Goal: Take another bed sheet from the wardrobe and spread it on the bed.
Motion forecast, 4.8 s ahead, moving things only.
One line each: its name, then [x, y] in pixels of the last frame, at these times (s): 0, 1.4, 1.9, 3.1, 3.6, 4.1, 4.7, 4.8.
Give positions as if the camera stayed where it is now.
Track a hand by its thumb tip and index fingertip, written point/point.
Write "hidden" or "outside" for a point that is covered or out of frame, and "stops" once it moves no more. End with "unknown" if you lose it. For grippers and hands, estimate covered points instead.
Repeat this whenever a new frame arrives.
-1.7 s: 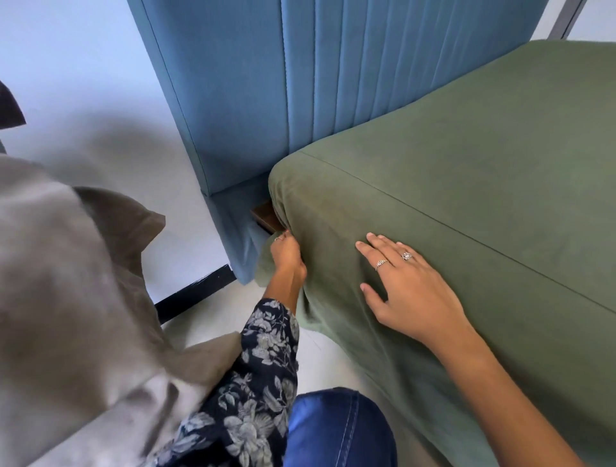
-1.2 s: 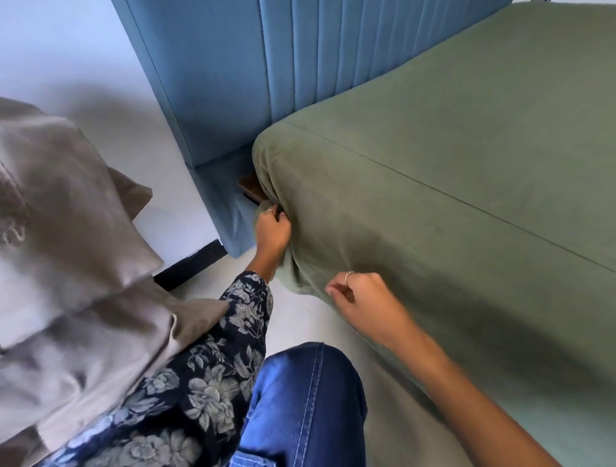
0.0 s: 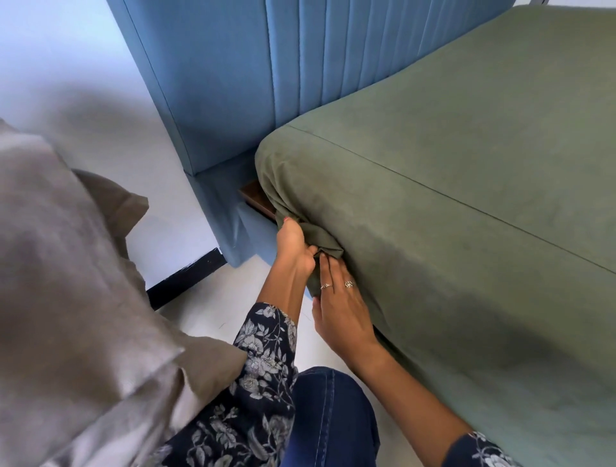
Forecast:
olive green bed sheet: [462, 193] [461, 178] [443, 168] [463, 185] [499, 187] [526, 193] [606, 218] [614, 221]
left hand: [298, 217]/[303, 219] [271, 192]/[284, 198] [257, 169]/[292, 180] [260, 181]/[250, 185] [334, 224]/[347, 238] [327, 201]/[366, 209] [392, 265]/[407, 287] [401, 277]/[424, 305]
right hand: [318, 307]/[326, 263] [320, 260]/[330, 248] [288, 256]/[302, 244] [325, 289]/[332, 271] [325, 317]/[357, 280] [358, 292]/[376, 264] [428, 342]/[433, 318] [451, 355]/[452, 346]

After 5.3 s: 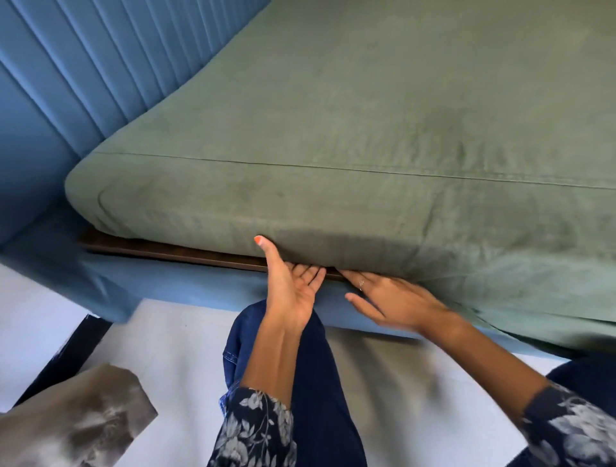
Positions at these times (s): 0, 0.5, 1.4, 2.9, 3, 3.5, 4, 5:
olive green bed sheet: [375, 140] [396, 155] [468, 165] [539, 169] [541, 166] [528, 162] [502, 171] [531, 144]
left hand: [259, 234]/[298, 250] [299, 245]/[315, 263] [389, 262]/[404, 276] [447, 247]/[469, 252] [449, 252]/[466, 254] [477, 242]/[489, 231] [502, 258]/[487, 270] outside
right hand: [342, 287]/[336, 260] [384, 282]/[404, 293] [462, 302]/[441, 279] outside/[568, 279] outside/[568, 285] outside/[595, 241] outside/[603, 244] outside/[593, 269]

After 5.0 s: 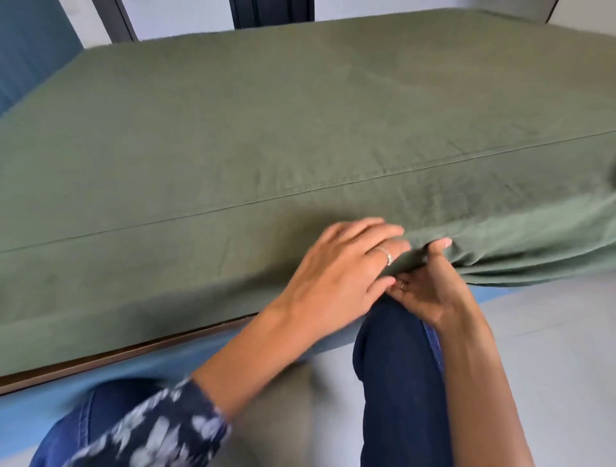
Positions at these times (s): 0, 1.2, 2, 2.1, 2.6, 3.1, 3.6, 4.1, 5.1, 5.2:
olive green bed sheet: [303, 159] [388, 165] [383, 172] [386, 166] [380, 156] [397, 143] [450, 131] [508, 120] [596, 122] [592, 113]
left hand: [391, 284]/[406, 239] [386, 270]/[433, 229] [430, 303]/[422, 281] [428, 308]/[427, 285] [392, 299]/[406, 291] [473, 238]/[483, 194] [537, 225]/[553, 167] [557, 215]/[562, 166] [614, 215]/outside [609, 224]/outside
right hand: [439, 231]/[385, 246] [480, 259]/[479, 255] [531, 221]/[482, 212] [534, 220]/[479, 216] [531, 217]/[490, 221] [600, 239]/[590, 246] outside outside outside outside

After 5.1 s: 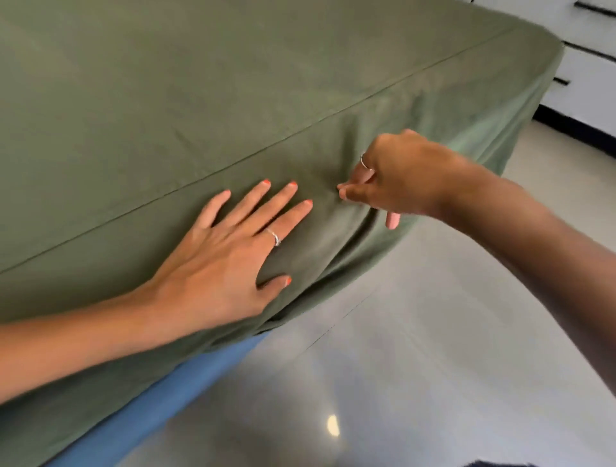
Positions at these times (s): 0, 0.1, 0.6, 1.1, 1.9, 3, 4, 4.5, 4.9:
olive green bed sheet: [236, 140] [230, 125] [251, 120] [233, 158] [111, 194] [171, 144] [297, 121] [313, 96] [322, 99]
left hand: [287, 277]/[301, 197] [288, 286]/[306, 206] [287, 279]/[319, 208] [273, 292]/[229, 264] [249, 319]/[236, 309] [269, 293]/[253, 274] [375, 269]/[353, 214] [376, 210]/[393, 129] [375, 214]/[397, 130]
right hand: [340, 185]/[348, 195] [339, 183]/[351, 195] [360, 184]/[363, 195] [379, 262]/[380, 256] [318, 267]/[314, 250] [399, 208]/[348, 224] [392, 191]/[395, 208] [471, 103]/[493, 123] [484, 98]/[497, 118]

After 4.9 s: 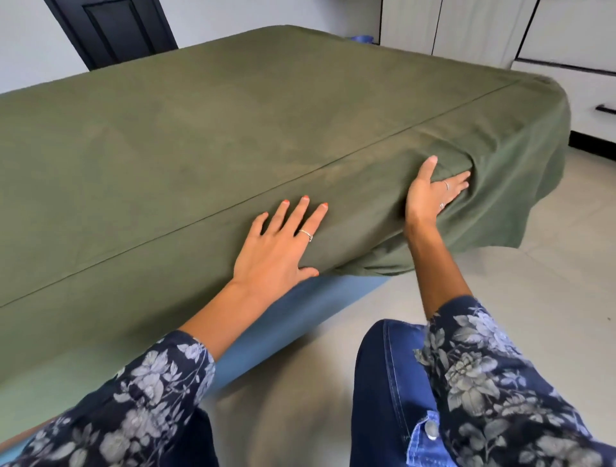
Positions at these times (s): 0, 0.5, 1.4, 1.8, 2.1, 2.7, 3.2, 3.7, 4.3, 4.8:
olive green bed sheet: [269, 173] [284, 170] [303, 154] [304, 156] [298, 159] [299, 161] [354, 136] [378, 123] [417, 106] [431, 101]
left hand: [316, 269]/[321, 198] [297, 269]/[345, 232] [318, 265]/[349, 234] [316, 264]/[347, 234] [314, 262]/[348, 233] [322, 264]/[353, 223] [427, 210]/[442, 148] [449, 192]/[460, 132] [507, 158]/[512, 111] [528, 140]/[528, 102]
right hand: [437, 161]/[466, 177] [371, 248]/[371, 241] [423, 221]/[383, 217] [443, 194]/[403, 192] [441, 190]/[401, 181] [432, 184]/[410, 191] [444, 201]/[448, 212] [510, 120]/[537, 126] [521, 118]/[542, 123] [575, 109]/[568, 130]

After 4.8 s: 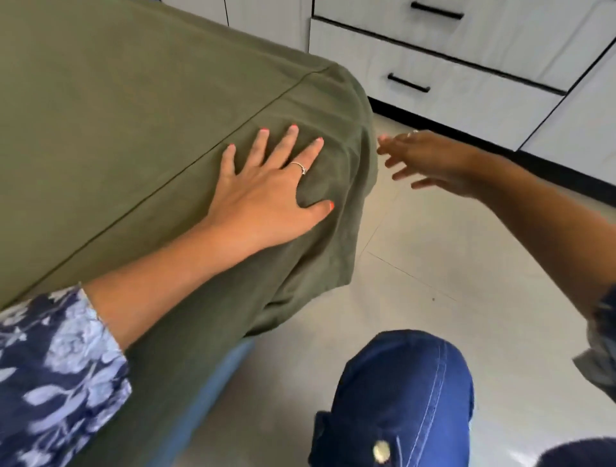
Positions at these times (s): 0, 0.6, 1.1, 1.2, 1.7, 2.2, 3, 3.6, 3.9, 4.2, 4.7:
olive green bed sheet: [154, 154] [179, 144] [120, 151] [103, 167] [136, 209] [123, 236] [119, 207] [145, 180] [176, 170] [178, 154] [169, 157]
left hand: [334, 198]/[321, 131] [341, 197]/[329, 121] [327, 209]/[330, 137] [328, 207]/[335, 140] [330, 311]/[332, 310] [277, 311]/[257, 312] [283, 286]/[274, 279] [332, 268]/[323, 261] [361, 216]/[329, 207] [358, 177]/[349, 170] [462, 229]/[440, 213]
right hand: [378, 135]/[376, 153] [351, 87]/[355, 106] [357, 86]/[354, 114] [366, 88]/[357, 112] [370, 206]/[369, 205] [295, 267]/[292, 266] [337, 177]/[278, 187] [335, 210]/[327, 220] [355, 172]/[355, 173] [379, 90]/[330, 108] [333, 88]/[320, 111]

